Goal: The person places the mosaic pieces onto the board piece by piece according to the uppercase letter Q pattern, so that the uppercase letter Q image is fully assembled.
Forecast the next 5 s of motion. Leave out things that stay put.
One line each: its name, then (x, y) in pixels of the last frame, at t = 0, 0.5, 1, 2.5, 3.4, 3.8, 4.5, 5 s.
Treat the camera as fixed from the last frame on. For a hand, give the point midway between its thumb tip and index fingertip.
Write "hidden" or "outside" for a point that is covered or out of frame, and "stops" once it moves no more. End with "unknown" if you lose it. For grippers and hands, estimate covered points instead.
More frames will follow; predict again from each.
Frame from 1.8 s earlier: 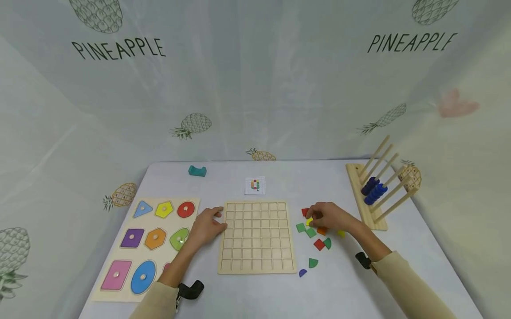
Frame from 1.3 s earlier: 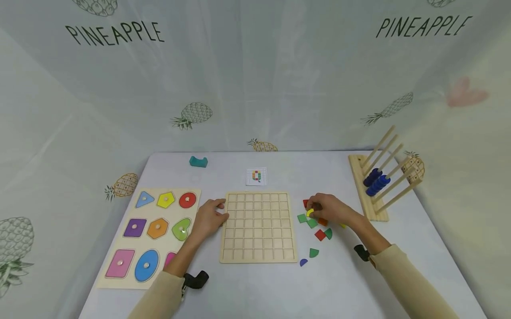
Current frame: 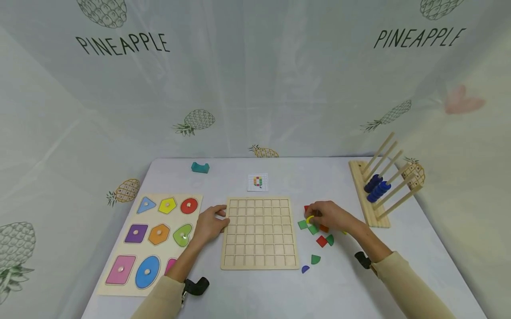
yellow quarter-circle mosaic piece: (309, 220) (303, 217) (290, 214) (253, 212) (249, 213) stops
right hand: (311, 223) (306, 221) (292, 217) (255, 211) (250, 214) stops

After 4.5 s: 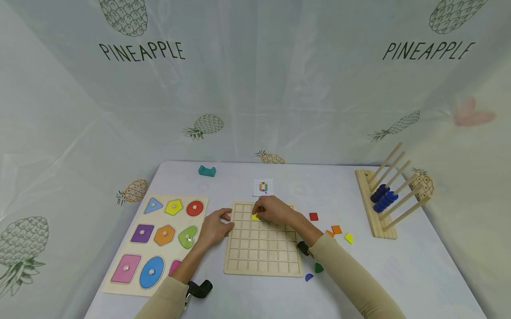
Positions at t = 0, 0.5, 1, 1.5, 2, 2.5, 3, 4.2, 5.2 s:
right hand: (255, 218) (256, 218) (257, 219) (260, 220) (277, 219) (302, 215) (313, 216) (317, 221) (318, 221)

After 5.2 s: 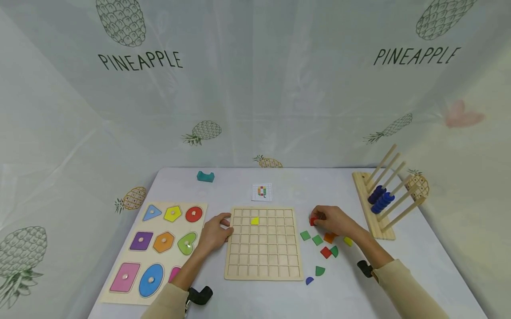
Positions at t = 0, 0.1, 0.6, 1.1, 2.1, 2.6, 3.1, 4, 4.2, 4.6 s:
red square mosaic piece: (313, 222) (313, 222) (313, 221) (310, 221) (292, 219) (282, 216) (274, 215) (265, 215) (262, 217) (262, 221)
right hand: (316, 223) (316, 224) (316, 222) (312, 223) (293, 221) (283, 218) (275, 217) (267, 216) (265, 217) (263, 221)

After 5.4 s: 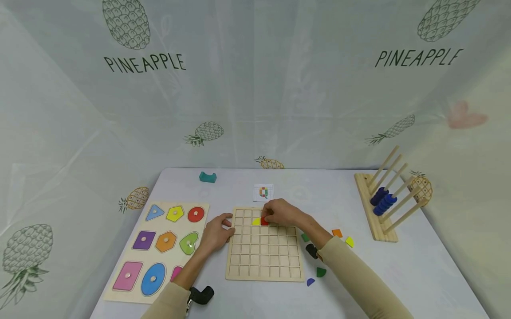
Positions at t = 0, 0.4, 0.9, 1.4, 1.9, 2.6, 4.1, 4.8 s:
right hand: (265, 222) (265, 221) (265, 221) (264, 221) (264, 222) (265, 221) (320, 228) (348, 238)

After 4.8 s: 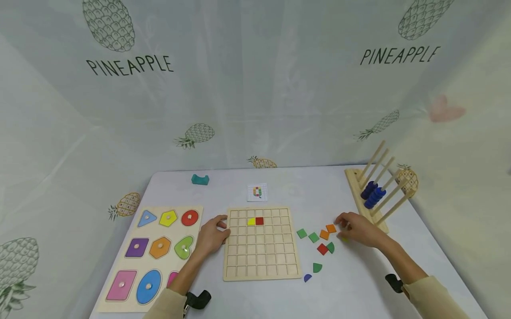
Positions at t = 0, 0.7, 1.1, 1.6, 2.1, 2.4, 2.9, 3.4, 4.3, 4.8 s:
yellow quarter-circle mosaic piece: hidden (343, 234) (342, 233) (340, 233) (337, 233) (335, 233) (326, 232) (306, 225) (284, 225) (275, 222)
right hand: (341, 233) (347, 239) (345, 239) (343, 238) (341, 238) (338, 238) (329, 236) (309, 228) (285, 225) (275, 222)

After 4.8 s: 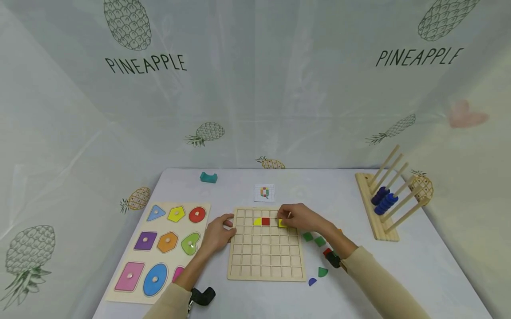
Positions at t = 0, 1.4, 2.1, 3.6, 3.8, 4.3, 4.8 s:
right hand: (282, 223) (273, 223) (273, 223) (287, 223) (294, 225) (311, 233) (314, 241)

